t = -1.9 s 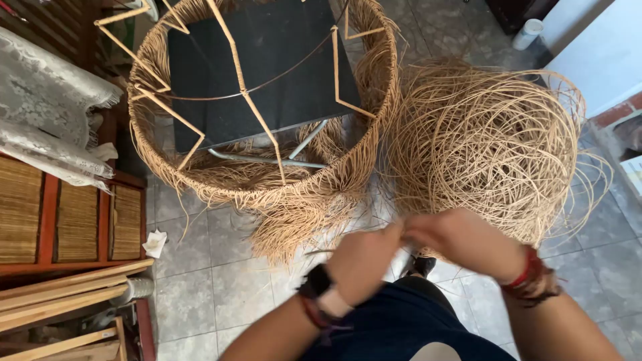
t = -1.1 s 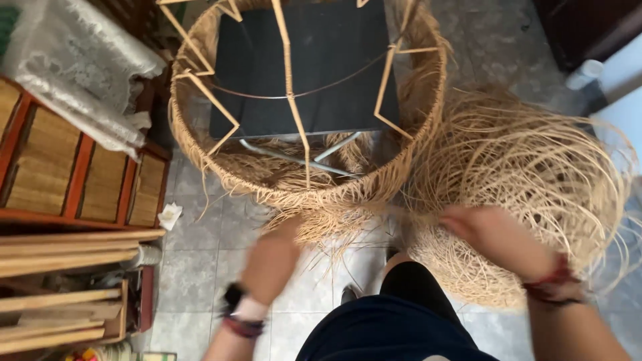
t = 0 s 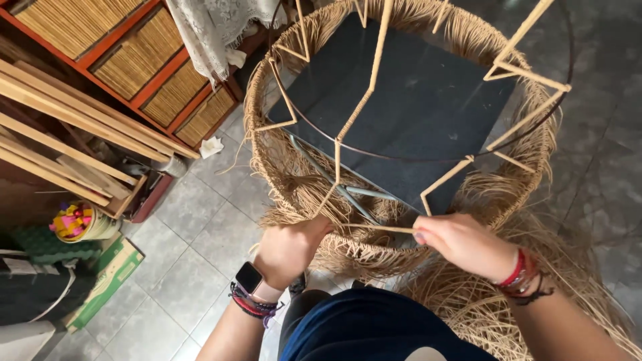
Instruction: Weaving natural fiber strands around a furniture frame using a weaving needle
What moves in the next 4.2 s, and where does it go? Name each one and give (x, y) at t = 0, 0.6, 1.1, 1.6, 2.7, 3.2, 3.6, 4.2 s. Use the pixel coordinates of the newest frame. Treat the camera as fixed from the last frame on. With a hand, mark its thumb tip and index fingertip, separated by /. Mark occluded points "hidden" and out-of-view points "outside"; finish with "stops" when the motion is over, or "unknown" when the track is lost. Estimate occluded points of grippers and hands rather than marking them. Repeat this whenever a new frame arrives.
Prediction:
long tan fiber strand: (375, 228) (363, 208) (390, 207) (367, 152) (395, 163) (389, 170) stops
left hand: (326, 228)/(324, 230) (317, 213)/(318, 214) (335, 196)/(331, 172) (379, 167)/(376, 158) (394, 193)/(393, 183) (386, 216)/(388, 226) (388, 257)/(386, 264) (396, 246)/(385, 265)
right hand: (430, 236)/(409, 225) (414, 218)/(395, 213) (415, 189)/(403, 185) (386, 161)/(381, 147) (402, 185)/(393, 188) (394, 187)/(391, 185) (394, 184)/(391, 184) (390, 186)/(386, 188)

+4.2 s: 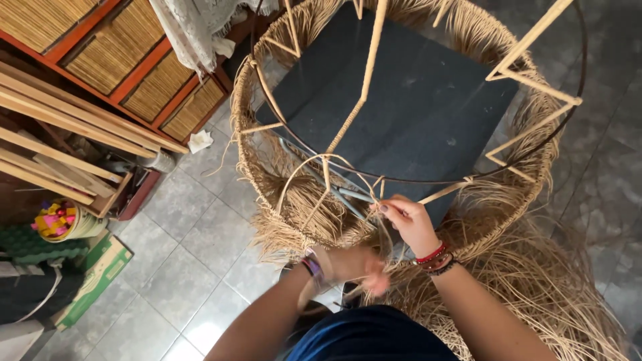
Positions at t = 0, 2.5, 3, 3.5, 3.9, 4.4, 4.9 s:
long tan fiber strand: (375, 197) (355, 187) (354, 179) (348, 172) (343, 170) (334, 184) (336, 187)
left hand: (386, 273)/(373, 294) (321, 252)/(314, 242) (349, 165)/(349, 168) (336, 123)/(340, 128) (316, 170)/(329, 171) (328, 207)/(336, 210) (309, 218)/(313, 219)
right hand: (380, 208)/(375, 209) (356, 206)/(350, 197) (365, 202)/(358, 195) (363, 212)/(355, 218) (346, 229)/(341, 232) (344, 174)/(347, 169) (363, 203)/(371, 179)

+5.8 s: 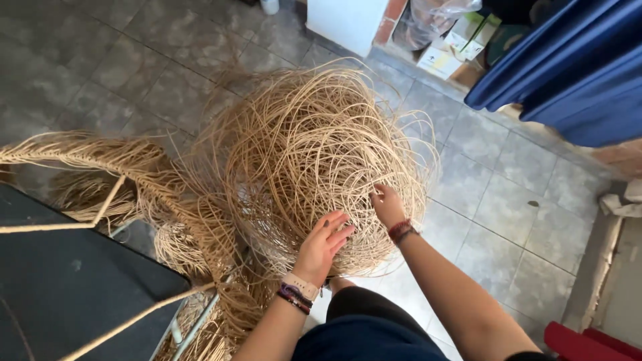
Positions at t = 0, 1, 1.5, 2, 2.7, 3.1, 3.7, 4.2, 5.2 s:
long tan fiber strand: hidden hidden (397, 165) (430, 196) (458, 294) (501, 270) (499, 216) (495, 239) (438, 209)
left hand: (329, 221)/(341, 211) (346, 214)/(359, 212) (363, 214)/(374, 213) (411, 273)/(421, 261) (471, 304)/(473, 312) (429, 220)/(450, 225) (440, 247)/(460, 241) (417, 219)/(430, 210) (459, 234)/(465, 230)
right hand: (369, 194)/(373, 186) (399, 171)/(397, 159) (396, 165)/(399, 169) (432, 186)/(434, 198) (466, 285)/(440, 274) (513, 276)/(532, 288) (497, 191)/(499, 205) (505, 224)/(514, 235) (419, 184)/(409, 198)

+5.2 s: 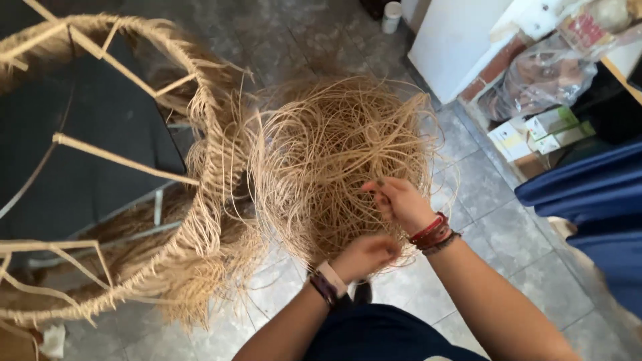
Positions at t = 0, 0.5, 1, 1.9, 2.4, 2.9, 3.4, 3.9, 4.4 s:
long tan fiber strand: (386, 216) (375, 211) (374, 199) (396, 178) (405, 172) (412, 168) (408, 180) (413, 186) (405, 193)
left hand: (393, 250)/(399, 249) (339, 130)/(344, 131) (351, 133)/(355, 137) (389, 133)/(398, 134) (400, 150)/(408, 148) (401, 133)/(409, 137) (395, 118)/(403, 131) (384, 134)/(403, 131) (377, 130)/(400, 134)
right hand: (380, 184)/(367, 192) (385, 227)/(385, 248) (386, 212)/(381, 234) (399, 202)/(384, 213) (404, 190)/(397, 207) (413, 190)/(402, 210) (417, 200)/(410, 223) (426, 208)/(404, 213) (410, 214)/(385, 214)

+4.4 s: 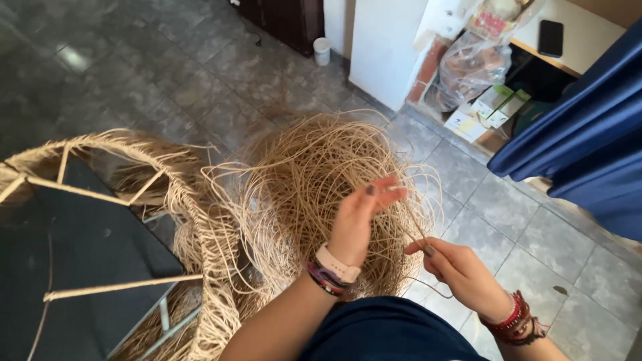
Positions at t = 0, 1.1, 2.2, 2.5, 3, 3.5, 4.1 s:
long tan fiber strand: (416, 229) (537, 318) outside outside outside outside outside
left hand: (374, 187)/(396, 184) outside/(578, 331) outside outside outside outside outside
right hand: (429, 248)/(405, 254) (543, 321)/(539, 322) outside outside outside outside (96, 352)/(90, 360)

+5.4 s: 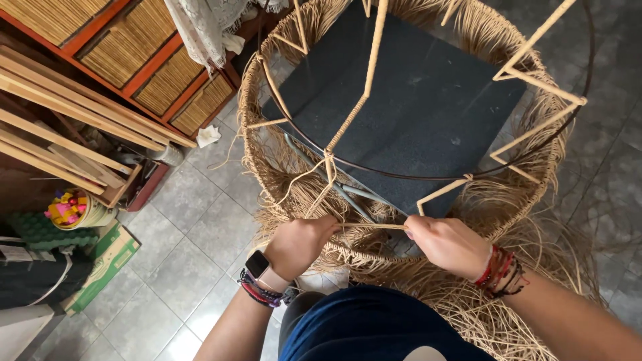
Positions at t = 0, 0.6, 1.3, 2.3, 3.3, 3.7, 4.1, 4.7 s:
long tan fiber strand: (373, 226) (362, 155) (395, 189) (388, 192) (377, 191) (373, 190) (369, 188) (364, 187)
left hand: (334, 227)/(333, 227) (360, 202)/(371, 186) (382, 228)/(384, 226) (367, 232)/(377, 246) (377, 232)/(381, 243) (357, 275)/(349, 273) (352, 242)/(345, 251) (340, 262)/(339, 251)
right hand: (415, 229)/(411, 234) (392, 160)/(391, 152) (393, 219)/(387, 208) (393, 207)/(392, 205) (379, 204)/(377, 207) (376, 203)/(372, 205) (370, 202)/(366, 205) (366, 200)/(361, 203)

